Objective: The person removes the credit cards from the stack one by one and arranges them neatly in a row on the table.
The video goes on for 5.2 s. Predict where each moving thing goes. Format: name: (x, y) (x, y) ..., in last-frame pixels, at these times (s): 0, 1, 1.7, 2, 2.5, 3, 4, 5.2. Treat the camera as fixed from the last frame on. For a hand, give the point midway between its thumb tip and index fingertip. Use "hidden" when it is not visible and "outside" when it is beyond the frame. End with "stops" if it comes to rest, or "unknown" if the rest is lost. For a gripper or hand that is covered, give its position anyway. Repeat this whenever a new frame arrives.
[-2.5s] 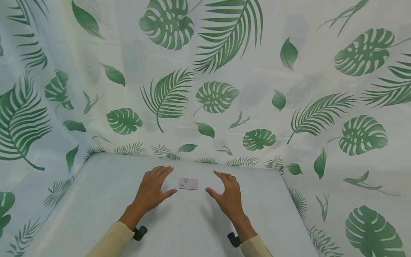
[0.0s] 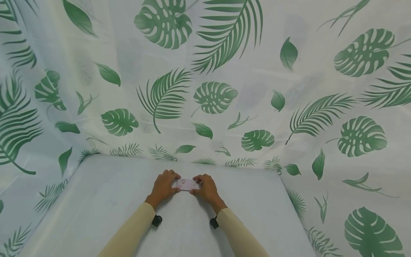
pale pink floral card: (186, 184) (177, 183) (166, 188) (160, 190) (153, 193) (146, 196) (134, 204) (130, 206)
left hand: (187, 183) (178, 182) (166, 187) (161, 189) (153, 192) (146, 196) (135, 203) (133, 206)
right hand: (199, 184) (191, 183) (180, 187) (174, 190) (167, 192) (159, 196) (149, 204) (147, 207)

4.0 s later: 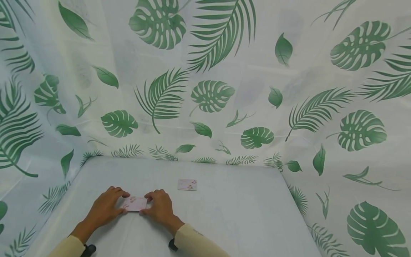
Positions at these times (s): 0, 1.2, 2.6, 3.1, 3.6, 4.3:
left hand: (136, 203) (134, 206) (144, 197) (154, 194) (164, 191) (173, 189)
right hand: (150, 203) (148, 207) (162, 198) (170, 194) (178, 191) (187, 189)

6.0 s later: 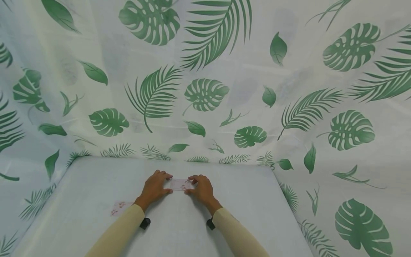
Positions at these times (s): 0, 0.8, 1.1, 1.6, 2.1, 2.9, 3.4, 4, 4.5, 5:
pale pink floral card: (180, 184) (180, 184) (180, 184) (178, 183) (174, 184) (167, 189) (161, 194) (157, 199) (153, 203) (152, 205)
left hand: (180, 183) (181, 184) (181, 184) (178, 182) (175, 184) (167, 190) (161, 194) (156, 199) (153, 202) (152, 205)
right hand: (194, 184) (194, 184) (194, 183) (192, 182) (188, 184) (182, 190) (176, 194) (172, 199) (168, 202) (168, 204)

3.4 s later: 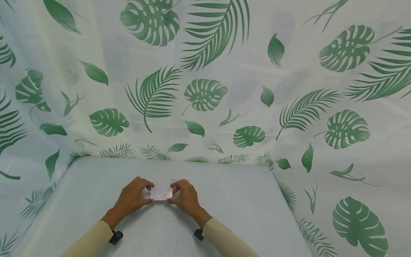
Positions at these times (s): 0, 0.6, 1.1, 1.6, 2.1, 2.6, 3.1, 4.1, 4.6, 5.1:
pale pink floral card: (161, 193) (156, 198) (153, 202) (152, 204) (152, 205) (152, 205) (152, 206) (156, 207) stops
left hand: (161, 193) (155, 198) (153, 202) (152, 204) (152, 205) (152, 206) (152, 207) (160, 198) (166, 195) (171, 192)
right hand: (176, 193) (171, 198) (168, 201) (168, 204) (167, 204) (168, 205) (168, 205) (174, 198) (178, 195) (183, 191)

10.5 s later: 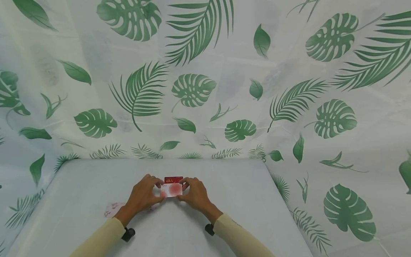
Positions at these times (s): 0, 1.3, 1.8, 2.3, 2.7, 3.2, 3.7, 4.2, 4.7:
white card with red circle: (171, 190) (172, 198) stops
left hand: (171, 189) (173, 199) (173, 200) (174, 200) (174, 200) (174, 197) (174, 193) (173, 188) (174, 185)
right hand: (185, 190) (186, 198) (186, 199) (186, 199) (186, 199) (186, 196) (189, 190) (189, 186) (188, 183)

